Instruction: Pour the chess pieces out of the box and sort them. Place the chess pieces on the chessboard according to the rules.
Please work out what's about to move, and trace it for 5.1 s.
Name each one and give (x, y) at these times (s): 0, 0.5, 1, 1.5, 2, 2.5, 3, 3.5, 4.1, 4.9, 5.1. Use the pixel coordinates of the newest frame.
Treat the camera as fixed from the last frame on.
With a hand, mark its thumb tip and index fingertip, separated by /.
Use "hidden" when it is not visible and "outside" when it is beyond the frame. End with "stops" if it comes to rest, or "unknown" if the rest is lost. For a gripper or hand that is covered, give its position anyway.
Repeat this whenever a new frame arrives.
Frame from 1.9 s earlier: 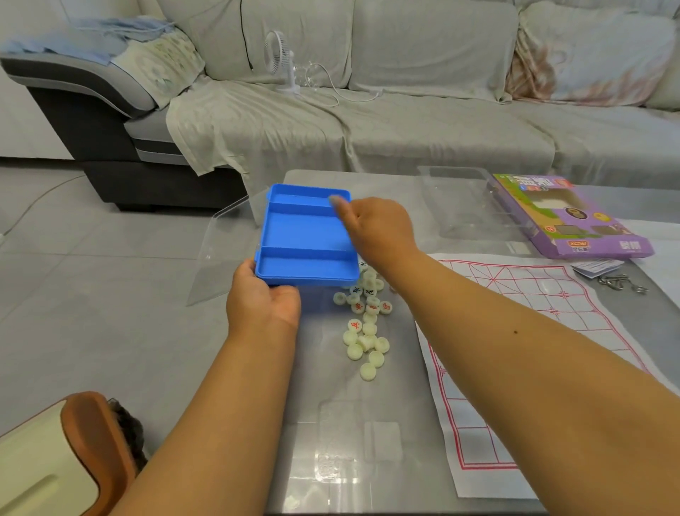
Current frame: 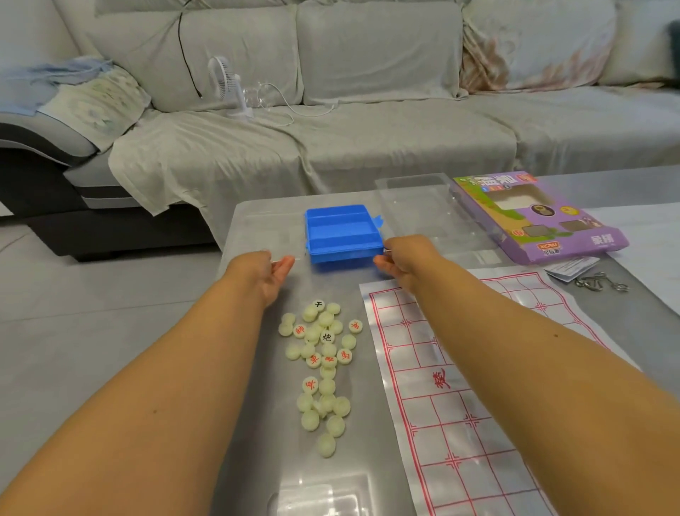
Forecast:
round chess piece with red character: hidden hidden hidden hidden hidden hidden hidden hidden (327, 465) (351, 458) (351, 458)
round chess piece with black character: hidden hidden hidden hidden hidden (279, 386) (276, 417) hidden hidden hidden hidden
right hand: (383, 248)/(384, 246) (359, 287)/(349, 286) (358, 358)/(351, 344) (347, 368)/(347, 354) (350, 376)/(342, 358) (336, 374)/(333, 361) (347, 400)/(337, 376) (302, 420)/(290, 398) (333, 466)/(324, 427) (344, 430)/(361, 432) (328, 414)/(330, 397)

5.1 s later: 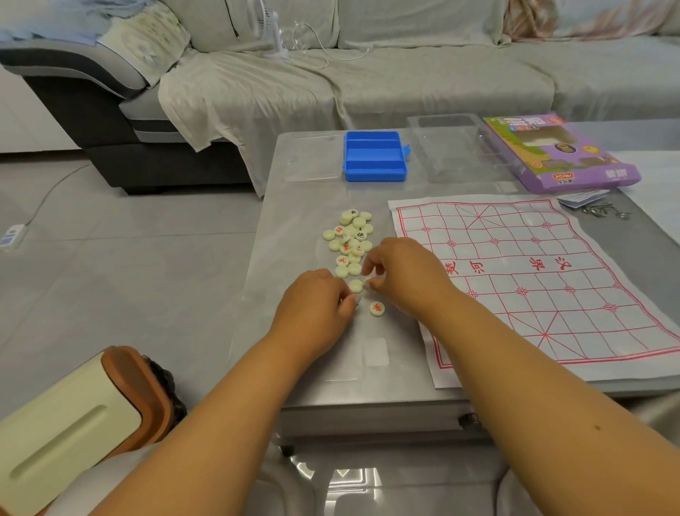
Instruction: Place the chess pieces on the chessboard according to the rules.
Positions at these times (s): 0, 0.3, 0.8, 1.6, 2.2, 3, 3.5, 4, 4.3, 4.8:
left hand: (356, 289)/(346, 300) (343, 281)/(337, 283) (340, 264)/(330, 270) (343, 229)/(336, 239) (312, 243)/(305, 254) (323, 237)/(309, 244) (329, 225)/(318, 233) (350, 238)/(355, 223) (347, 223)/(348, 222) (318, 216)/(314, 219)
right hand: (360, 279)/(362, 270) (347, 284)/(349, 275) (351, 269)/(357, 257) (381, 239)/(379, 242) (358, 256)/(357, 243) (369, 237)/(371, 230) (374, 230)/(378, 240) (356, 243)/(350, 234) (355, 235)/(355, 238) (367, 214)/(367, 210)

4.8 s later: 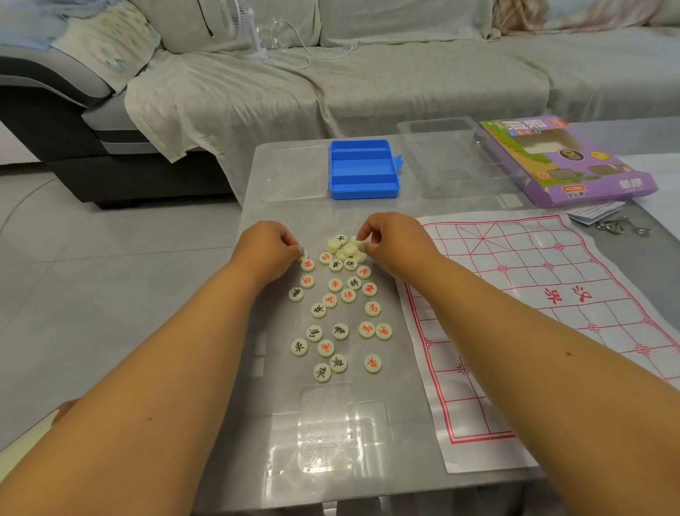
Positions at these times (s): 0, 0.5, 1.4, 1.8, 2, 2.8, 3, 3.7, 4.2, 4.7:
left hand: (301, 244)/(296, 248) (339, 232)/(334, 236) (335, 251)/(334, 246) (320, 252)/(330, 246) (314, 257)/(325, 250) (313, 250)/(334, 246) (325, 256)/(331, 252) (352, 256)/(346, 251) (330, 250)/(339, 248) (332, 298)/(318, 282)
right hand: (357, 242)/(357, 236) (356, 234)/(356, 235) (357, 236)/(350, 230) (367, 247)/(356, 240) (360, 265)/(351, 251) (358, 243)/(352, 230) (356, 247)/(349, 236) (362, 249)/(357, 235) (378, 246)/(362, 238) (369, 293)/(371, 276)

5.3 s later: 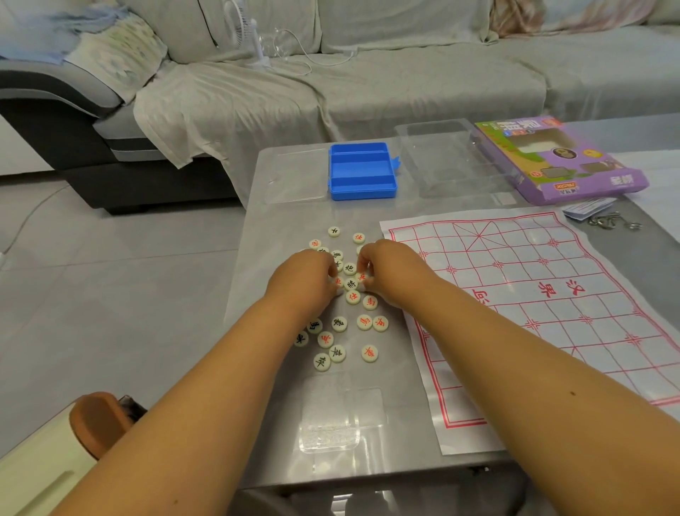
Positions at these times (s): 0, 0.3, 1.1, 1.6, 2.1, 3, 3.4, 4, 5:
round chess piece with red character: (369, 353) (369, 353) (369, 353) (369, 353) (369, 353) (369, 353) (369, 353) (369, 353) (489, 318)
round chess piece with red character: (325, 339) (325, 339) (325, 339) (325, 339) (325, 339) (325, 339) (325, 339) (325, 339) (461, 339)
round chess piece with red character: (364, 322) (364, 322) (364, 322) (364, 322) (362, 319) (361, 299) (479, 346) hidden hidden
round chess piece with red character: (380, 323) (380, 323) (380, 323) hidden hidden (396, 284) (526, 309) hidden hidden
left hand: (341, 283)/(333, 274) (339, 285)/(328, 280) (409, 289)/(405, 278) (459, 345)/(458, 322) (365, 318)/(356, 307) (364, 298)/(352, 298) (489, 350)/(475, 341) (328, 312)/(329, 306) (460, 338)/(459, 317)
right hand: (359, 282)/(359, 265) (360, 282)/(357, 268) (426, 280)/(420, 268) (477, 344)/(467, 319) (371, 323)/(363, 285) (394, 285)/(386, 274) (524, 318)/(515, 304) (389, 342)/(385, 319) (484, 316)/(488, 312)

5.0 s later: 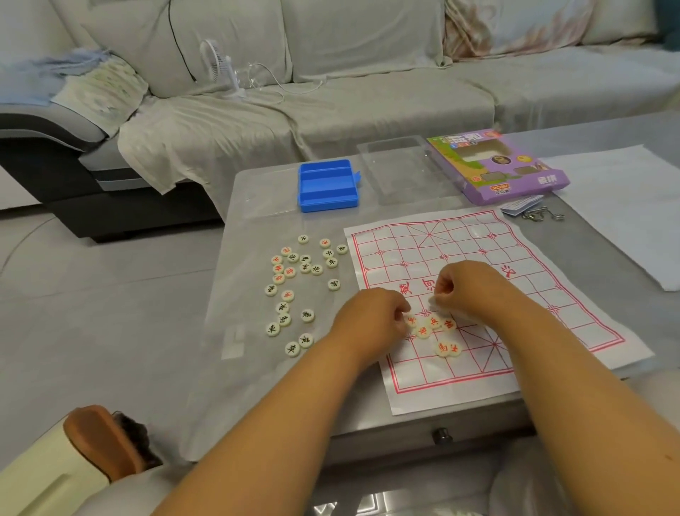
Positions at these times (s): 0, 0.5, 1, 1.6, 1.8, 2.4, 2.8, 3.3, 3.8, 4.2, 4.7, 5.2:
round chess piece with red character: (286, 251) (286, 251) (286, 251) (286, 251) (286, 251) (286, 251) (286, 251) (286, 251) (286, 251) (286, 251) (292, 250) (312, 237)
left hand: (407, 318)/(408, 302) (294, 290)/(280, 294) (258, 278)/(252, 275) (277, 282)/(273, 275) (279, 274)/(274, 272) (321, 274)/(315, 270) (426, 302)/(420, 292) (328, 270)/(329, 274) (289, 257)/(271, 258) (281, 252)/(275, 249) (281, 257)/(275, 253) (275, 259)/(269, 259)
right hand: (430, 300)/(434, 296) (300, 269)/(295, 259) (280, 280)/(271, 271) (290, 292)/(289, 283) (297, 298)/(305, 299) (352, 271)/(351, 264) (481, 300)/(478, 291) (393, 264)/(389, 257) (318, 244)/(317, 229) (293, 250)/(286, 234) (295, 245)/(295, 241) (312, 239)/(311, 235)

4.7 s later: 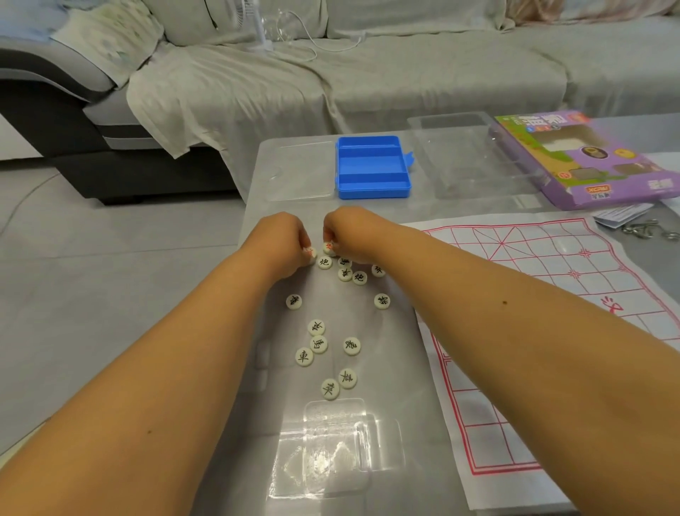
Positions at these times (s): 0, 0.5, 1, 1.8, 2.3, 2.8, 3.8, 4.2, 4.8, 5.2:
round chess piece with red character: (329, 248) (359, 237) (366, 245) (377, 240) (387, 241) (527, 284) hidden hidden hidden hidden
left hand: (315, 255)/(307, 249) (308, 257)/(300, 258) (285, 252)/(297, 248) (323, 254)/(312, 246) (337, 240)/(317, 241) (474, 279)/(457, 273) (483, 295)/(465, 301) (458, 303)/(452, 302) (543, 358)/(522, 349) (524, 327)/(502, 335)
right hand: (332, 242)/(331, 236) (357, 239)/(355, 232) (364, 246)/(360, 238) (373, 242)/(371, 231) (384, 244)/(381, 235) (519, 288)/(508, 274) (544, 309)/(530, 292) (520, 299)/(509, 288) (535, 344)/(517, 325) (570, 305)/(552, 310)

